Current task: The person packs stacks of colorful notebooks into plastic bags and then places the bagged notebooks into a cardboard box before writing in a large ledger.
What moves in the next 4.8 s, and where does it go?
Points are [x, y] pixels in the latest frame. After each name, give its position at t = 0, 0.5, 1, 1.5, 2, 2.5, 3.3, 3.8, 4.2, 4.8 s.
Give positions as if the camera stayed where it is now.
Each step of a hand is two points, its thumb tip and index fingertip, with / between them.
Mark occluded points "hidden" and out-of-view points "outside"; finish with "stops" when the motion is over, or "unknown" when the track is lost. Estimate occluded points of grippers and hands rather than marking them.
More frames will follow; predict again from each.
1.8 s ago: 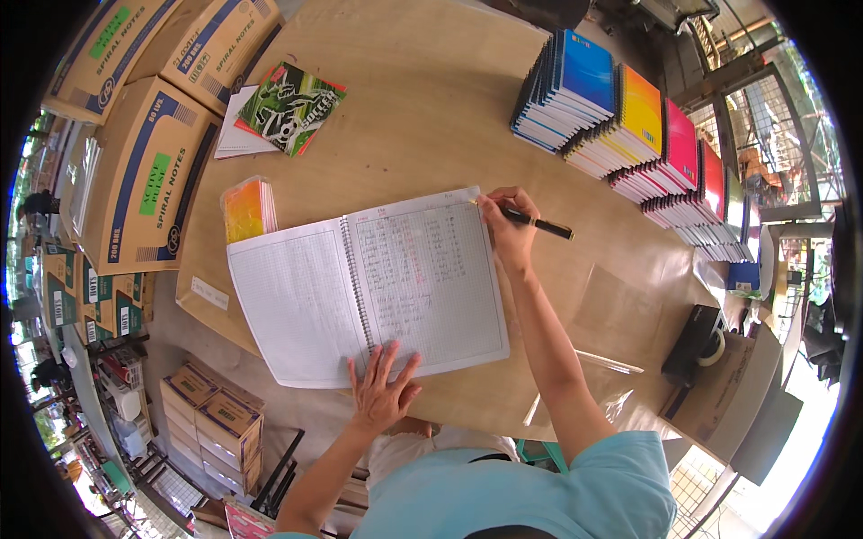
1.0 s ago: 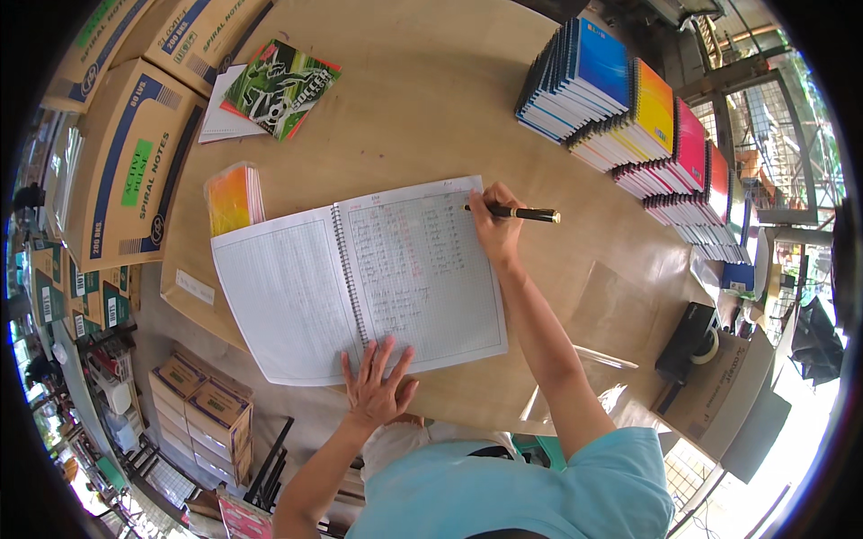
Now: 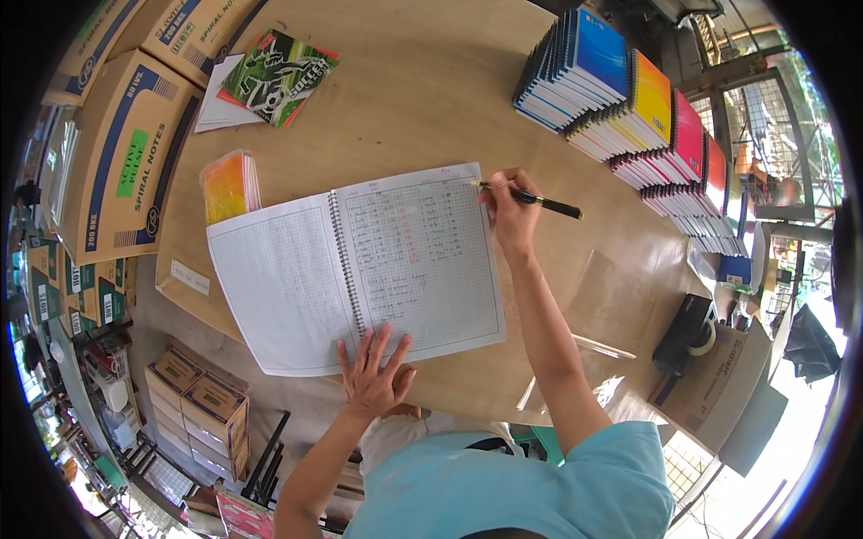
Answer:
black and gold pen: [531, 199] [510, 211] [518, 215] [519, 221] [523, 227] [524, 239] [518, 242] [524, 247] [529, 249] [547, 211]
right hand: [489, 174]/[498, 193] [468, 190]/[487, 210] [473, 195]/[490, 214] [476, 199]/[492, 219] [479, 207]/[495, 226] [479, 217]/[496, 236] [476, 222]/[493, 240] [481, 225]/[498, 244] [482, 229]/[499, 249] [510, 183]/[516, 198]

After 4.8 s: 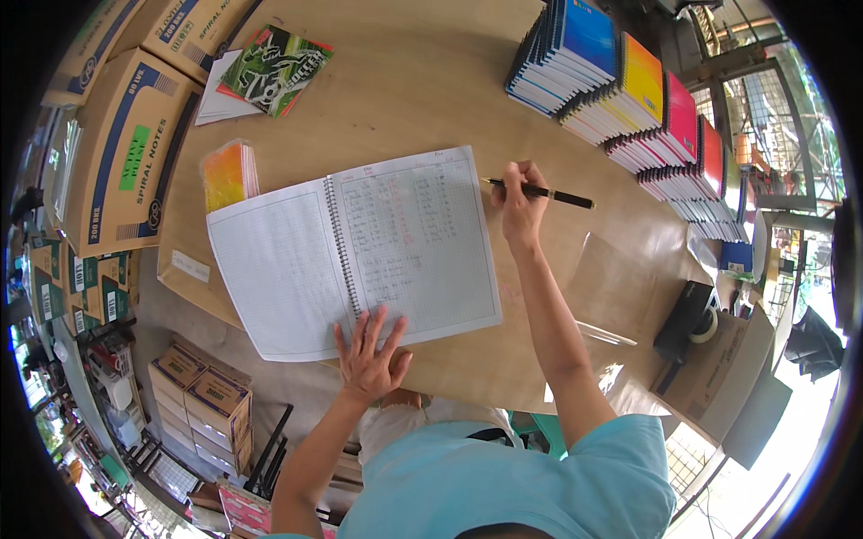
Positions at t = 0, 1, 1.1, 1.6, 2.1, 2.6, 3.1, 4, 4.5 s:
black and gold pen: [539, 191] [525, 214] [525, 209] [528, 206] [517, 204] [515, 206] [512, 204] [514, 204] hidden
right hand: [502, 164]/[508, 180] [477, 185]/[493, 196] stops

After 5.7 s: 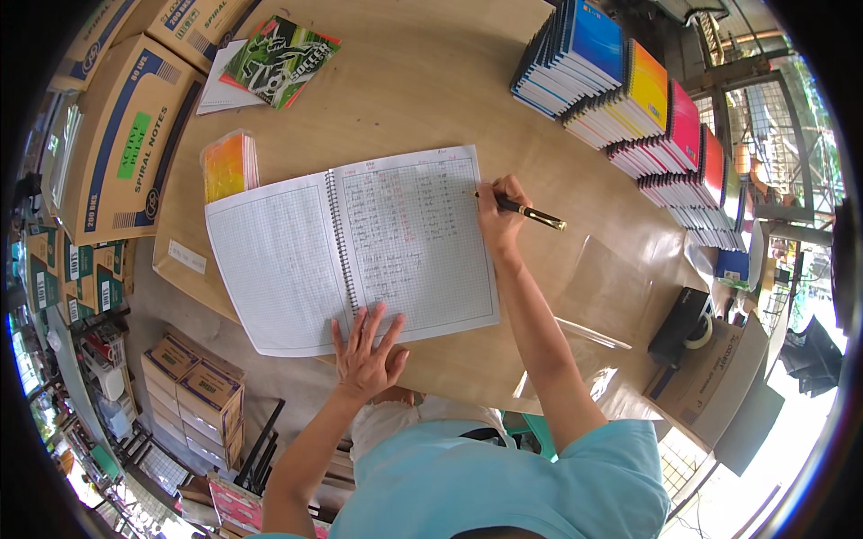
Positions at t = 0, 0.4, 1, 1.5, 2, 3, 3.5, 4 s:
black and gold pen: [522, 209] [519, 206] [534, 198] [549, 187] [531, 160] [530, 189] [518, 191] [512, 194]
left hand: [404, 352]/[399, 319] [404, 353]/[398, 321] [403, 351]/[398, 317] [404, 338]/[399, 308] [411, 324]/[406, 301] [405, 350]/[401, 315] [405, 352]/[402, 320] unknown
right hand: [485, 183]/[497, 200] [483, 183]/[495, 200] [495, 168]/[506, 191] [520, 152]/[513, 165] [498, 122]/[491, 128] [493, 163]/[497, 175] [476, 166]/[491, 190] [474, 170]/[490, 193]

